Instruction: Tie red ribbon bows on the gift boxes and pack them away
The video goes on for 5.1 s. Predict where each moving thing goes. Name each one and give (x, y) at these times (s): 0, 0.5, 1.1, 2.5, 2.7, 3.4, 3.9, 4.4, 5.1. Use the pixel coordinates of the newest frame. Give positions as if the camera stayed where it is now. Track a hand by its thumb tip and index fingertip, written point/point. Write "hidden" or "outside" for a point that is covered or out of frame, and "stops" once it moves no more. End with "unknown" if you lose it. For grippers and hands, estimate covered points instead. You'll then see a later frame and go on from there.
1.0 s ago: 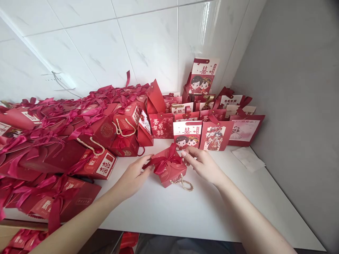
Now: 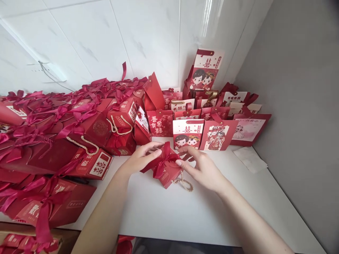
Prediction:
small red gift box with ribbon bow and gold cord handles: (166, 168) (176, 192) (176, 181) (167, 166) (167, 166) (169, 166) (168, 165) (171, 167) (173, 171)
left hand: (163, 150)/(166, 145) (155, 145)/(157, 150) (162, 171)/(167, 168) (163, 156)/(153, 159) (165, 158)/(153, 159) (170, 161)/(154, 158) (170, 161)/(155, 158) (172, 162)/(168, 163) (174, 169)/(170, 169)
right hand: (178, 161)/(178, 155) (185, 157)/(186, 153) (186, 189)/(172, 166) (173, 181)/(165, 185) (172, 180)/(165, 184) (166, 188)/(162, 194) (163, 198)/(160, 199) (184, 149)/(179, 156) (180, 155)/(184, 166)

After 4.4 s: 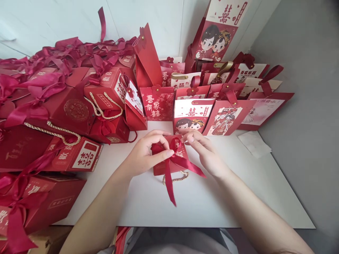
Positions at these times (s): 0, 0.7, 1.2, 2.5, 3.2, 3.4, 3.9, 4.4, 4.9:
small red gift box with ribbon bow and gold cord handles: (169, 155) (171, 160) (171, 162) (172, 163) (163, 162) stops
left hand: (174, 151)/(168, 152) (175, 159)/(170, 159) (175, 163)/(171, 162) (176, 165)/(172, 162) (157, 157)/(155, 160) (153, 153)/(152, 158) (163, 159)/(158, 162) (162, 160)/(161, 164) (159, 159)/(158, 164)
right hand: (188, 136)/(181, 144) (183, 143)/(187, 156) (181, 144)/(186, 154) (179, 147)/(180, 149) (182, 172)/(186, 178) (179, 167)/(189, 183) (167, 185)/(177, 189) (169, 182)/(180, 192) (170, 183)/(177, 193)

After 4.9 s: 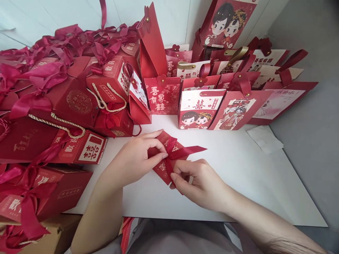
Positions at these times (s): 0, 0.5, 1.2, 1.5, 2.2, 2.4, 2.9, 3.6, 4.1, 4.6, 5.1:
small red gift box with ribbon bow and gold cord handles: (167, 157) (167, 157) (169, 155) (173, 157) (174, 159) (175, 159) (174, 159) (175, 158) (174, 159) (178, 161) (175, 152)
left hand: (164, 153)/(163, 158) (163, 152)/(164, 158) (168, 146)/(168, 147) (174, 157)/(170, 155) (173, 157)/(173, 158) (172, 158)/(173, 159) (174, 158)/(172, 158) (176, 155)/(173, 156) (156, 135)/(151, 142) (162, 151)/(153, 159) (175, 156)/(175, 156)
right hand: (175, 177)/(183, 187) (177, 182)/(185, 188) (196, 139)/(196, 149) (183, 145)/(187, 149) (183, 143)/(188, 150) (183, 143)/(191, 150) (194, 135)/(188, 149) (189, 145)/(189, 148) (192, 143)/(193, 146) (188, 140)/(194, 150) (163, 186)/(164, 174)

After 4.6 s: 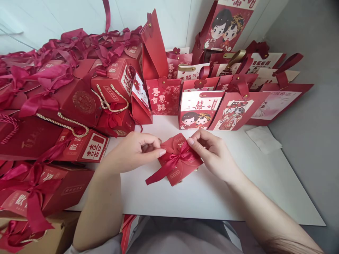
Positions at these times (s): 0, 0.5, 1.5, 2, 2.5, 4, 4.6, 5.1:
small red gift box with ribbon bow and gold cord handles: (178, 159) (175, 150) (168, 148) (169, 149) (170, 149) (175, 150) (176, 151) (179, 151)
left hand: (163, 150)/(154, 157) (176, 154)/(176, 154) (165, 145)/(165, 145) (169, 147)/(168, 149) (171, 147)/(169, 149) (176, 149)/(175, 147) (178, 147)/(175, 147) (178, 149)/(176, 150)
right hand: (188, 139)/(194, 149) (163, 183)/(165, 171) (179, 168)/(170, 160) (178, 158)/(171, 155) (178, 158)/(175, 158) (192, 142)/(185, 131) (190, 141)/(187, 139) (189, 138)/(192, 140)

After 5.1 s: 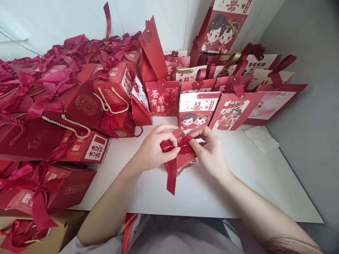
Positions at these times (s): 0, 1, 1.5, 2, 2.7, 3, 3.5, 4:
small red gift box with ribbon bow and gold cord handles: (178, 150) (176, 149) (172, 143) (172, 143) (172, 145) (172, 145) (174, 144) (176, 143)
left hand: (177, 148)/(175, 150) (165, 136)/(158, 142) (165, 133)/(159, 141) (164, 135)/(156, 144) (165, 131)/(154, 144) (164, 131)/(151, 142) (162, 133)/(151, 143) (165, 133)/(154, 145)
right hand: (187, 138)/(190, 140) (188, 137)/(192, 147) (174, 143)/(171, 137) (173, 143)/(173, 144) (193, 142)/(183, 140) (193, 140)/(184, 139) (195, 144)/(188, 145) (198, 137)/(189, 137)

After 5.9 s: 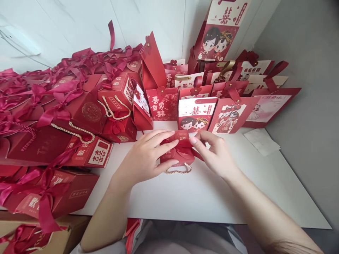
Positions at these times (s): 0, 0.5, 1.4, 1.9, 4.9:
small red gift box with ribbon bow and gold cord handles: (177, 150) (177, 150) (180, 142) (179, 140) (177, 132)
left hand: (176, 161)/(178, 143) (179, 173)/(178, 141) (169, 161)/(165, 117) (169, 157)/(165, 115) (165, 134)/(167, 119)
right hand: (191, 137)/(198, 149) (187, 133)/(189, 133) (184, 156)/(190, 116) (183, 156)/(190, 113) unknown

